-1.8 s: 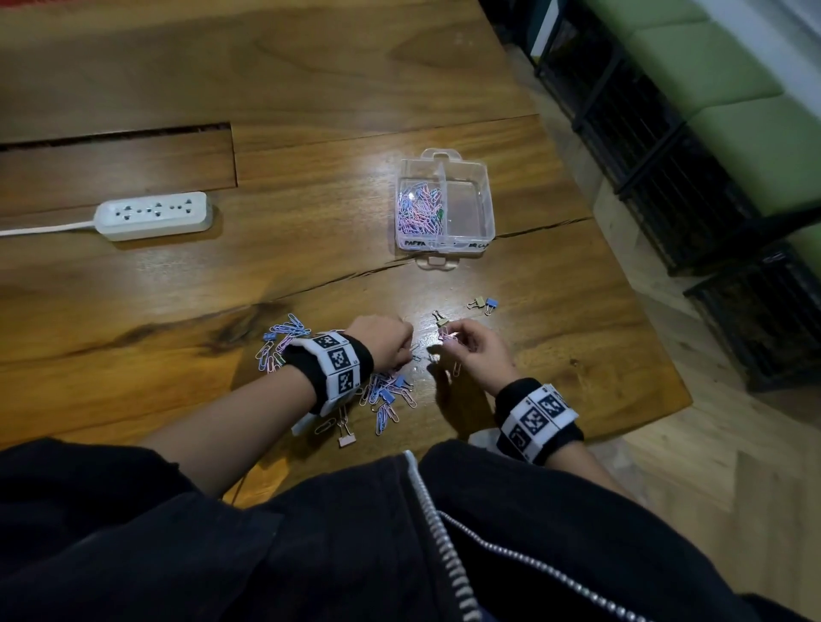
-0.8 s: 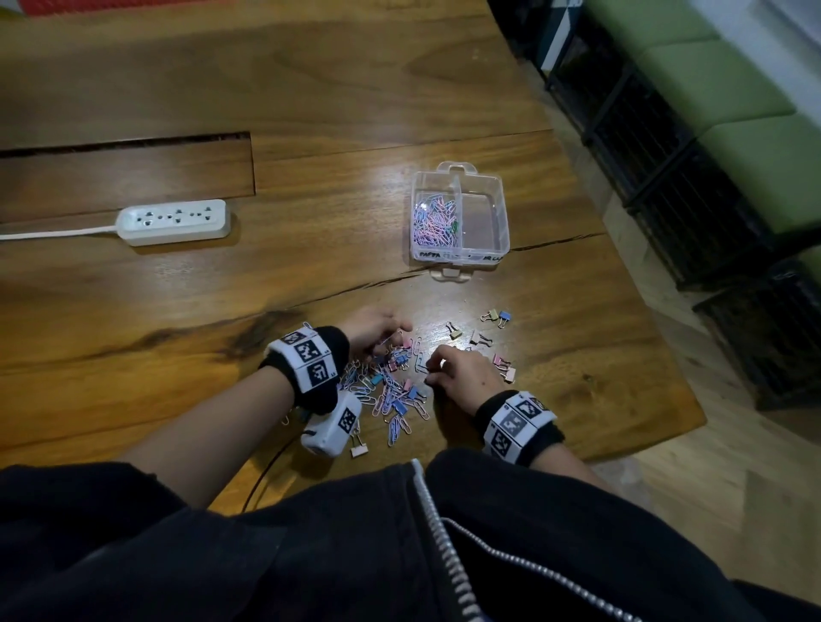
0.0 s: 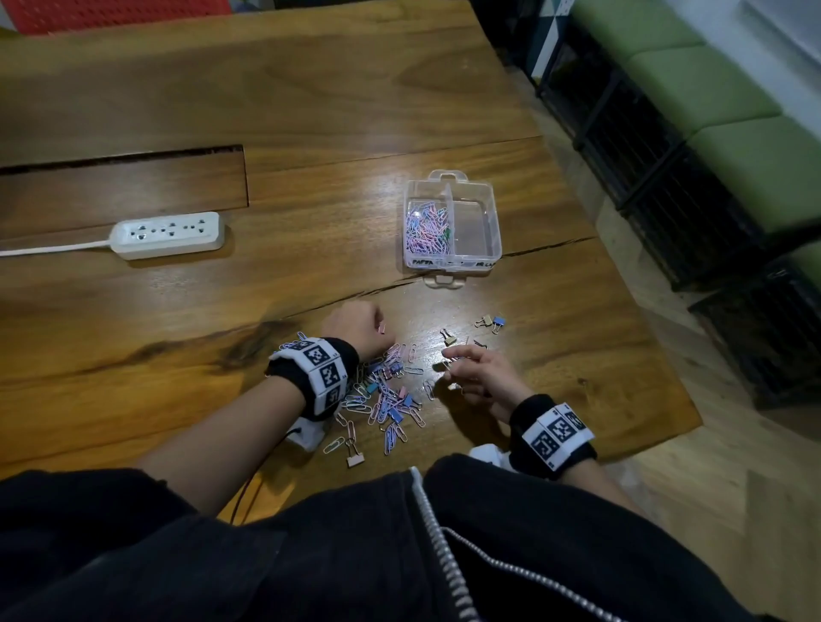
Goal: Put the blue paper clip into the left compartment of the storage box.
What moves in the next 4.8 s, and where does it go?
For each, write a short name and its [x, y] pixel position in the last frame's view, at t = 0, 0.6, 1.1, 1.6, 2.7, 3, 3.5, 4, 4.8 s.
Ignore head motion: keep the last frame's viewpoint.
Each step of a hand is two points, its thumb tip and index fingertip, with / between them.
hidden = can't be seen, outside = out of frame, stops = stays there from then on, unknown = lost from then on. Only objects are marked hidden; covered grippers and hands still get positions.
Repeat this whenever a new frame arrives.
bunch of pastel paper clips: hidden hidden hidden [464, 348] [496, 372] [498, 386] [479, 377] [459, 369] hidden
left hand: [394, 328]/[382, 324] [416, 351]/[400, 359] [387, 318]/[388, 333] [409, 354]/[388, 359] [406, 367]/[385, 370] [399, 344]/[389, 355] [403, 345]/[379, 356] [398, 406]/[390, 385] [374, 362]/[368, 368]
right hand: [453, 367]/[445, 355] [423, 395]/[438, 383] [440, 352]/[446, 357] [447, 336]/[438, 330] [479, 360]/[487, 361] [480, 366]/[475, 375] [449, 380]/[452, 381] [435, 356]/[445, 356] [407, 378]/[391, 363]

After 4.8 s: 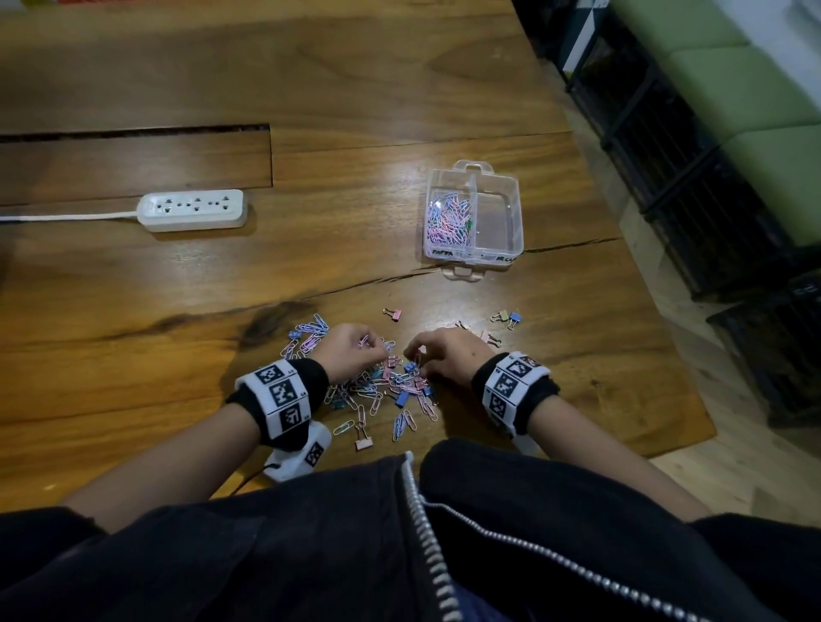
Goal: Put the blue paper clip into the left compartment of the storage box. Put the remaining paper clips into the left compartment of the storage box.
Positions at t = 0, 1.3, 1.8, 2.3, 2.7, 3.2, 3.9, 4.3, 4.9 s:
blue binder clip: hidden [429, 390] [429, 390] [454, 367] stops
bunch of pastel paper clips: [366, 341] [442, 200] hidden hidden hidden hidden hidden hidden hidden
left hand: [388, 349]/[383, 354] [445, 177]/[446, 185] [383, 356]/[394, 352] [426, 390]/[416, 368] [427, 372]/[426, 354] [419, 372]/[421, 357] [432, 340]/[432, 340] [431, 359]/[419, 361] [406, 366]/[404, 360]
right hand: [420, 367]/[405, 351] [467, 202]/[463, 208] [445, 292]/[448, 286] [451, 371]/[457, 367] [416, 404]/[428, 381] [443, 403]/[434, 381] [451, 387]/[467, 396] [440, 406]/[443, 403] [437, 402]/[439, 404]

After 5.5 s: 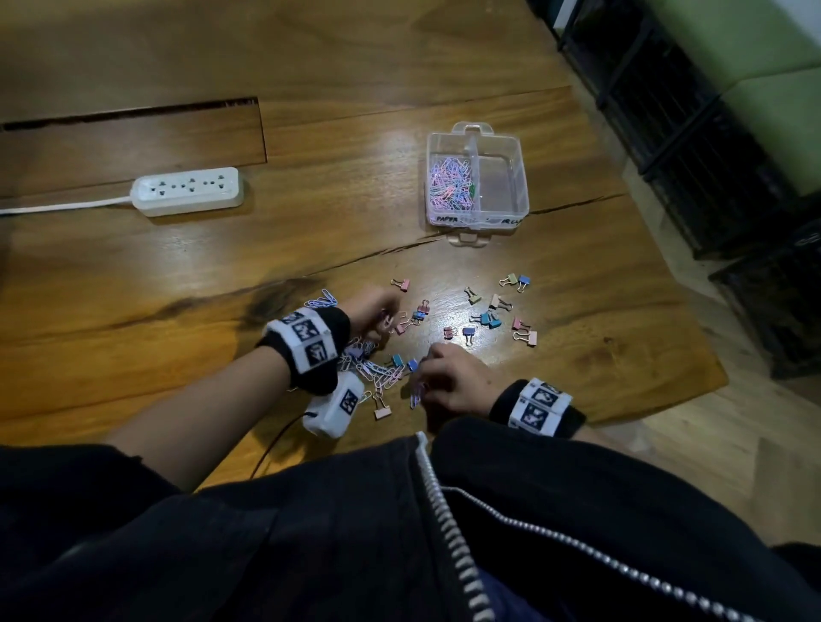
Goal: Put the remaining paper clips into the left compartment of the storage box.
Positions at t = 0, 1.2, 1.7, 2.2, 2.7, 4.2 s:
blue binder clip: [413, 365] [413, 365] [418, 376] [450, 341] [450, 341] hidden
teal binder clip: [398, 360] [398, 360] [418, 356] [425, 331] [425, 331] hidden
left hand: [403, 307]/[396, 313] [426, 342]/[417, 339] [409, 379]/[394, 365] [394, 322]/[385, 329] [378, 295]/[371, 299] [393, 332]/[379, 317]
right hand: [421, 393]/[412, 382] [473, 340]/[465, 345] [410, 362]/[421, 350] [456, 329]/[463, 330] [450, 349]/[453, 355] [398, 314]/[410, 319]

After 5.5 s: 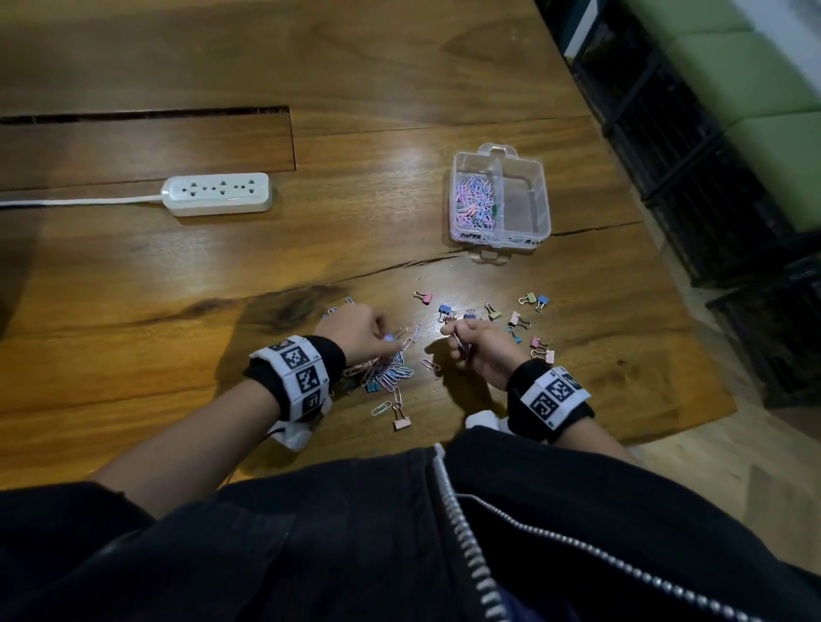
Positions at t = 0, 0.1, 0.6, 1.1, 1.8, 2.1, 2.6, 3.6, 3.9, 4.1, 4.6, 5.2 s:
blue binder clip: [389, 339] [398, 315] [406, 313] stops
bunch of pastel paper clips: hidden hidden hidden [359, 344] [362, 341] [363, 340] [365, 339] [374, 331] [377, 329] hidden hidden hidden
bunch of pastel paper clips: [462, 344] [465, 348] [451, 343] [438, 337] [440, 341] [441, 343] [442, 346] [450, 356] [449, 358] [449, 359] [448, 362] hidden
left hand: [400, 342]/[385, 338] [409, 323]/[394, 309] [407, 356]/[391, 344] [375, 324]/[379, 333] [406, 375]/[403, 358] [411, 368]/[403, 353] [388, 315]/[379, 325] [408, 351]/[393, 352] [390, 318]/[392, 322] [388, 326]/[394, 337] [401, 351]/[390, 355] [392, 322]/[380, 338]
right hand: [457, 321]/[446, 330] [452, 316]/[448, 335] [421, 366]/[427, 357] [437, 327]/[427, 323] [412, 372]/[404, 338] [414, 358]/[418, 350] [438, 335]/[432, 333] [453, 352]/[442, 352] [443, 349]/[447, 366] [411, 384]/[433, 361] [429, 366]/[434, 367] [425, 369]/[442, 366]

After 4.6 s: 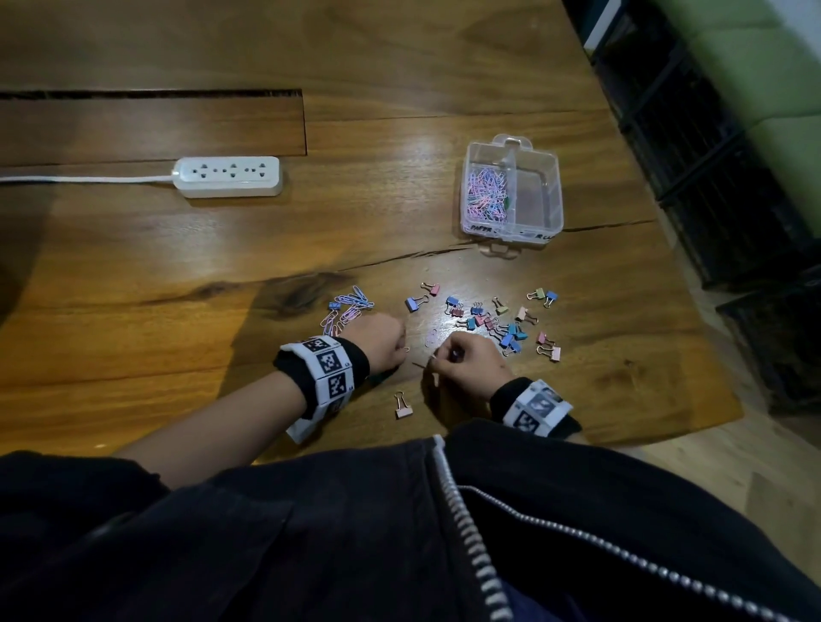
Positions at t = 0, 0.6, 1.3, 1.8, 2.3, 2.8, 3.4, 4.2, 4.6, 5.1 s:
teal binder clip: [375, 380] [375, 380] [375, 380] [375, 380] [375, 380] [375, 380] [375, 380] [375, 380] [375, 387] [416, 371]
bunch of pastel paper clips: hidden hidden hidden [354, 332] [363, 329] [373, 325] [490, 186] hidden hidden hidden
left hand: [406, 341]/[395, 345] [399, 312]/[385, 327] [398, 353]/[379, 345] [366, 315]/[374, 315] [396, 355]/[387, 350] [389, 314]/[380, 315] [487, 124]/[469, 169] [360, 370]/[365, 352] [375, 389]/[384, 370] [367, 369]/[363, 358]
right hand: [434, 358]/[439, 359] [430, 361]/[447, 358] [450, 327]/[439, 326] [428, 339]/[434, 343] [400, 330]/[412, 333] [420, 349]/[420, 350] [513, 267]/[522, 268] [403, 364]/[414, 351] [426, 373]/[415, 360] [375, 384]/[370, 366]

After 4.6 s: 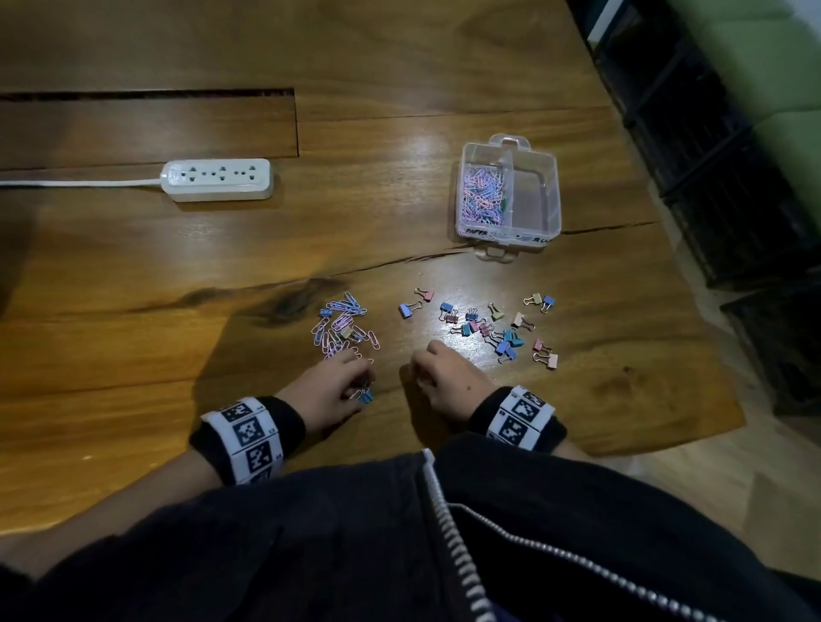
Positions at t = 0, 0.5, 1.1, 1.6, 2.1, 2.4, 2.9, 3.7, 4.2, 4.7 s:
teal binder clip: [366, 398] [408, 381] [454, 363] stops
yellow binder clip: [346, 332] [346, 332] [364, 331] [379, 330] [417, 329] stops
pile of pastel paper clips: [339, 327] [339, 327] [339, 327] [339, 327] [346, 349] [346, 355] [349, 359] [366, 359] [370, 372] [339, 371]
left hand: [367, 398]/[377, 378] [359, 378]/[355, 366] [366, 332]/[373, 317] [380, 333]/[381, 318] [327, 323]/[353, 307] [318, 337]/[327, 310] [369, 297]/[371, 293] [369, 358]/[366, 308] [362, 358]/[368, 349] [341, 318]/[350, 318]
right hand: [419, 382]/[408, 368] [367, 393]/[362, 374] [463, 361]/[454, 351] [412, 386]/[405, 374] [411, 380]/[392, 369] [367, 373]/[360, 320] [391, 375]/[376, 351] [381, 393]/[390, 342] [384, 378]/[377, 357] [387, 370]/[377, 350]

